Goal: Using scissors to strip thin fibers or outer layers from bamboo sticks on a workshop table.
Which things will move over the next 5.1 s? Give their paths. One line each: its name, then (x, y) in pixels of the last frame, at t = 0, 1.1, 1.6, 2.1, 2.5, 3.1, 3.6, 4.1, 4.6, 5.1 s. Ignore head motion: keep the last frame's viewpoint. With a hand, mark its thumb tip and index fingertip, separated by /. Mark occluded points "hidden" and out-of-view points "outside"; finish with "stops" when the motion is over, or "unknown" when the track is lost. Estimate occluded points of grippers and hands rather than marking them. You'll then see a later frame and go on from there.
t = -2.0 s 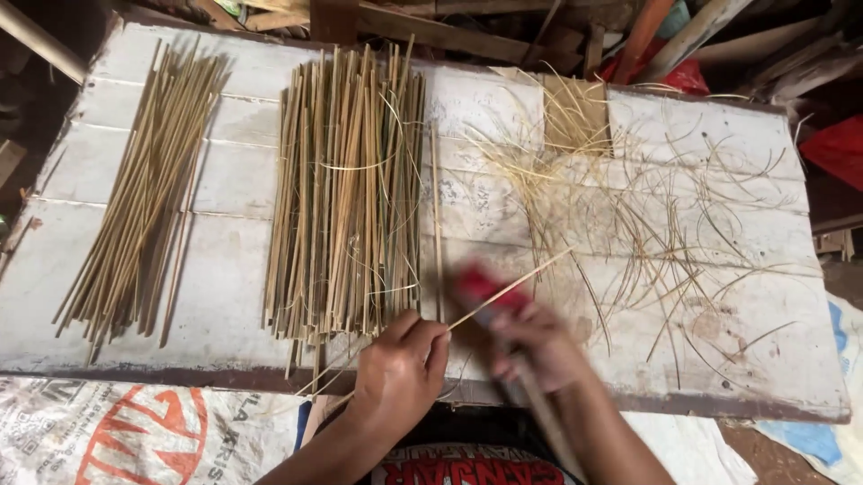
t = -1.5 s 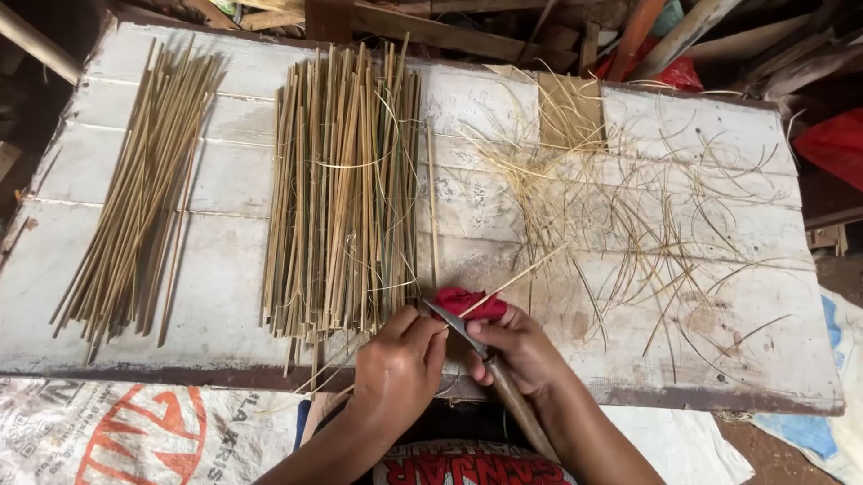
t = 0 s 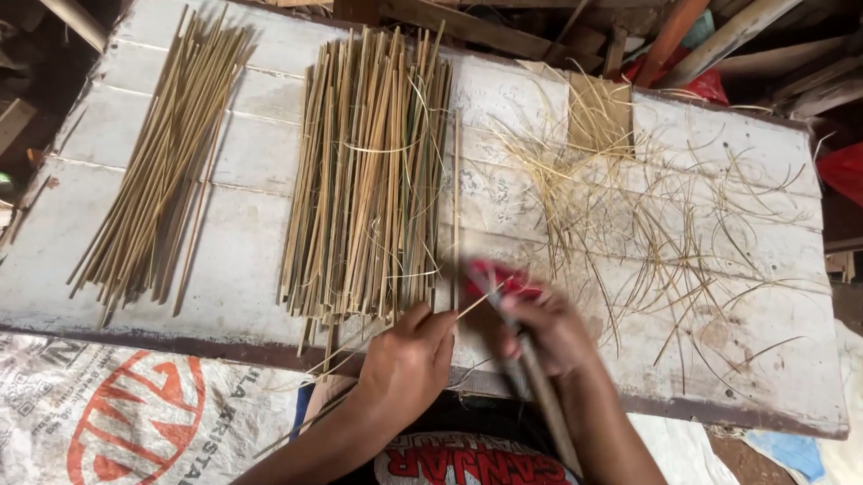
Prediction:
long-handled knife: (535, 375) (493, 291) (427, 246) (629, 285) (726, 330) (727, 336) (686, 344) (619, 358) (565, 386) (598, 382)
red cloth: (499, 280) (440, 177) (353, 135) (632, 162) (767, 219) (764, 241) (716, 256) (627, 247) (520, 291) (576, 250)
thin bamboo stick: (438, 327) (354, 211) hidden hidden hidden hidden hidden hidden hidden hidden
thin bamboo stick: (456, 220) (456, 220) (456, 220) (456, 220) (456, 220) (456, 220) (460, 223) (573, 276) (557, 277) (556, 275)
clump of bamboo shavings: (566, 175) (566, 175) (566, 175) (566, 175) (618, 219) (626, 5) hidden hidden hidden hidden
left hand: (447, 327)/(453, 321) (342, 236)/(345, 232) (199, 126)/(156, 84) (495, 217)/(485, 129) (644, 284)/(639, 188) (606, 27)/outside (450, 269)/(462, 268) (486, 327)/(502, 310) (471, 330)/(482, 322) (467, 342)/(475, 344)
right hand: (501, 304)/(499, 310) (429, 191)/(421, 182) (352, 157)/(348, 154) (638, 183)/(630, 183) (764, 249)/(763, 257) (761, 274)/(750, 276) (711, 290)/(708, 266) (624, 270)/(595, 258) (526, 310)/(512, 301) (590, 303)/(582, 305)

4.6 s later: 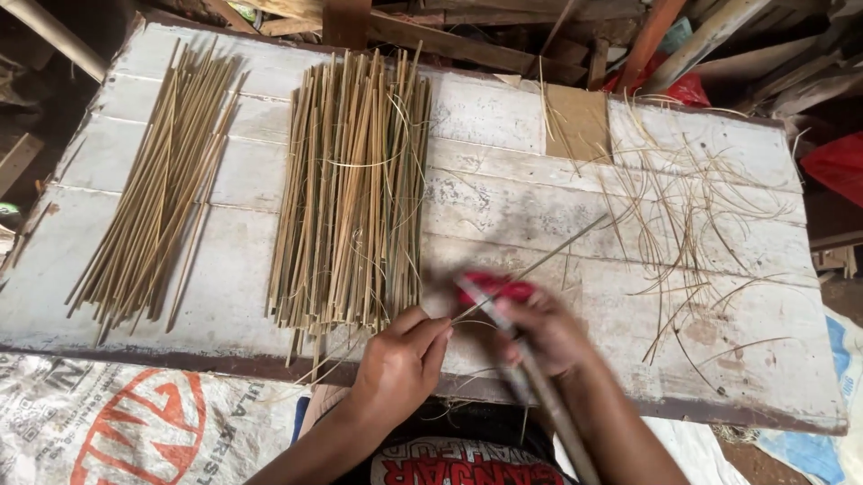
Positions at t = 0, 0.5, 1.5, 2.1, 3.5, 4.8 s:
long-handled knife: (539, 381) (577, 379) (552, 372) (519, 386) (638, 309) (551, 352)
red cloth: (494, 290) (551, 250) (510, 256) (471, 292) (625, 186) (512, 259)
thin bamboo stick: (523, 273) (522, 272) (510, 264) (495, 271) (496, 279) (460, 302)
left hand: (444, 329)/(455, 320) (442, 341)/(450, 343) (439, 336)/(445, 349) (439, 341)/(453, 322) (422, 357)/(436, 354) (413, 335)/(421, 322)
right hand: (499, 308)/(487, 300) (567, 301)/(559, 303) (545, 270)/(527, 245) (495, 315)/(489, 289) (611, 217)/(598, 210) (515, 286)/(493, 262)

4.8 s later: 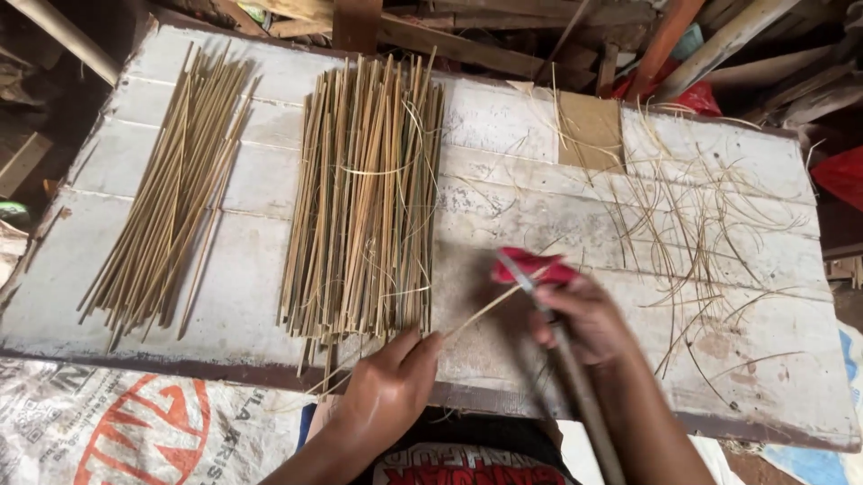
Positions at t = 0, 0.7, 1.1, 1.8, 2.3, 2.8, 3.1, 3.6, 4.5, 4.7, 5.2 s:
long-handled knife: (570, 364) (534, 386) (577, 368) (611, 372) (608, 371) (597, 364) (530, 394) (543, 397) (575, 371) (574, 361) (601, 352)
red cloth: (531, 268) (491, 295) (548, 270) (582, 269) (604, 269) (565, 259) (491, 306) (494, 305) (540, 256) (533, 260) (564, 240)
thin bamboo stick: (479, 313) (457, 327) (470, 342) (509, 214) (588, 283) (519, 294) (526, 288) (514, 293) (506, 285) (506, 286) (508, 299)
left hand: (430, 343)/(438, 330) (440, 346)/(445, 346) (453, 357)/(462, 354) (449, 208)/(453, 208) (501, 266)/(506, 221) (451, 335)/(457, 337) (458, 348)/(466, 345) (451, 356)/(451, 375) (441, 356)/(458, 331) (444, 360)/(462, 337) (448, 361)/(464, 345)
right hand: (535, 296)/(511, 270) (496, 325)/(481, 309) (552, 300)/(537, 266) (657, 274)/(576, 259) (606, 292)/(590, 265) (570, 280)/(549, 245) (509, 296)/(500, 282) (497, 329)/(473, 307) (568, 293)/(553, 290) (535, 287)/(523, 260) (570, 258)/(546, 233)

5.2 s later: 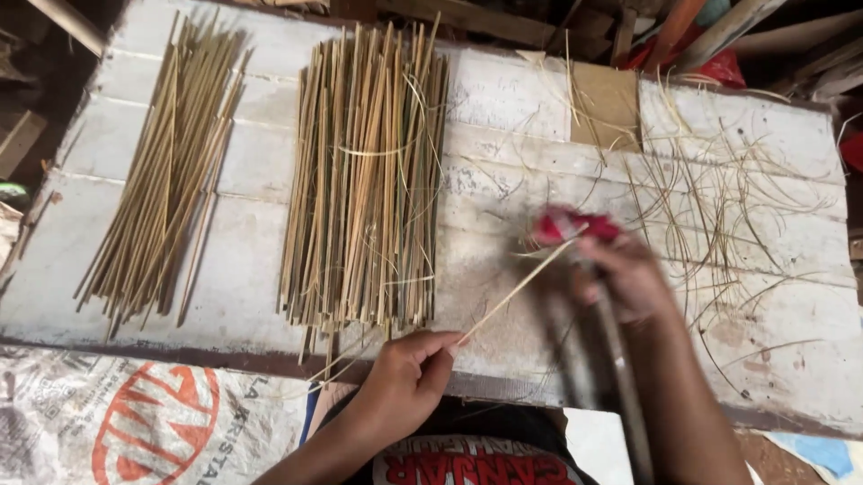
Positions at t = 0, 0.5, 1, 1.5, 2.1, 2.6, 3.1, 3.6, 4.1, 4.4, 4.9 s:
long-handled knife: (612, 344) (605, 343) (580, 361) (514, 389) (568, 357) (583, 360) (508, 384) (622, 336) (473, 239) (372, 237) (472, 229)
red cloth: (576, 226) (575, 238) (548, 265) (474, 303) (543, 255) (556, 259) (463, 294) (609, 226) (390, 84) (259, 99) (381, 63)
thin bamboo stick: (516, 288) (517, 293) (495, 304) (452, 331) (441, 328) (459, 316) (450, 309) (458, 322) (304, 183) (190, 187) hidden
left hand: (453, 352)/(469, 335) (438, 357)/(459, 344) (424, 351)/(439, 335) (448, 336)/(459, 331) (445, 335)/(446, 334) (424, 341)/(429, 343) (415, 331)/(426, 329) (329, 396)/(341, 388) (264, 292)/(267, 288) (173, 273)/(180, 276) (198, 248)/(179, 245)
right hand: (583, 246)/(557, 218) (568, 277)/(548, 242) (547, 289)/(549, 299) (493, 322)/(458, 280) (540, 293)/(524, 259) (559, 289)/(547, 260) (468, 319)/(453, 303) (613, 246)/(593, 217) (391, 110)/(383, 98) (261, 114)/(261, 110) (379, 86)/(381, 74)

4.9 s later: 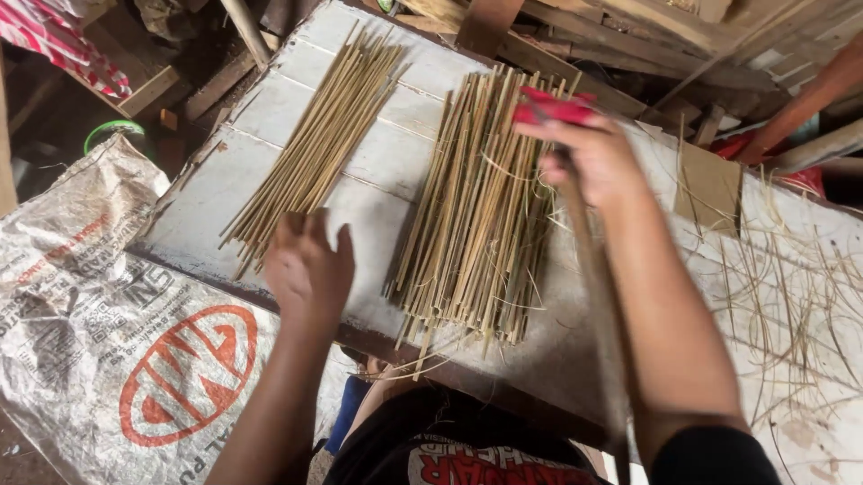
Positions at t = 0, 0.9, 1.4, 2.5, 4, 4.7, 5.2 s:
long-handled knife: (593, 269) (684, 393) (660, 415) (814, 423) (638, 415) (723, 411) (679, 412)
red cloth: (553, 109) (678, 281) (648, 294) (833, 298) (604, 318) (693, 278) (637, 294)
thin bamboo stick: hidden (607, 149) (672, 291) (659, 333) (637, 309) (645, 309) (629, 307)
left hand: (340, 226)/(326, 220) (554, 250)/(558, 244) (574, 333)/(576, 325) (541, 353)/(548, 351) (541, 354)/(562, 345) (536, 361)/(555, 356) (528, 355)/(549, 353)
right hand: (548, 127)/(544, 117) (678, 306)/(652, 284) (642, 323)/(632, 331) (815, 319)/(803, 308) (613, 340)/(584, 310) (688, 303)/(672, 283) (654, 322)/(633, 286)

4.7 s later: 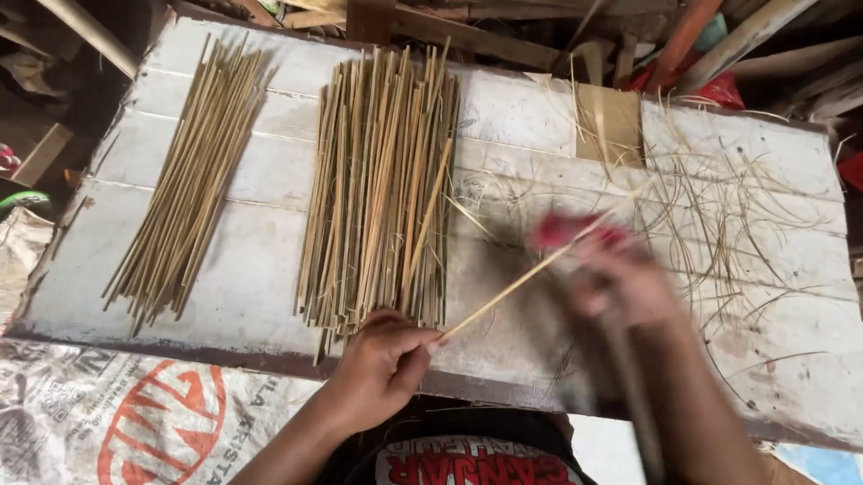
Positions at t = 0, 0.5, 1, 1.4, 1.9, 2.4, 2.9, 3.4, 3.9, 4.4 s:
long-handled knife: (623, 357) (588, 366) (528, 370) (602, 348) (607, 344) (670, 309) (547, 369) (627, 328) (637, 321) (629, 326)
red cloth: (576, 232) (532, 259) (481, 286) (581, 219) (582, 218) (680, 186) (517, 268) (613, 200) (618, 214) (615, 221)
thin bamboo stick: (529, 275) (516, 276) (520, 258) (515, 257) (521, 265) (493, 288) (504, 272) (497, 291) (508, 295) (503, 288)
left hand: (435, 353)/(451, 343) (428, 348)/(447, 341) (441, 323)/(445, 326) (426, 322)/(433, 330) (434, 335)/(437, 336) (422, 340)/(429, 339) (432, 328)/(433, 331) (415, 338)/(412, 348) (406, 338)/(410, 347) (405, 333)/(405, 334)
right hand: (575, 258)/(561, 240) (551, 284)/(530, 251) (492, 312)/(478, 295) (585, 263)/(577, 240) (570, 254)/(564, 217) (658, 228)/(645, 182) (521, 304)/(513, 266) (589, 257)/(576, 218) (601, 248)/(592, 203) (603, 253)/(590, 222)

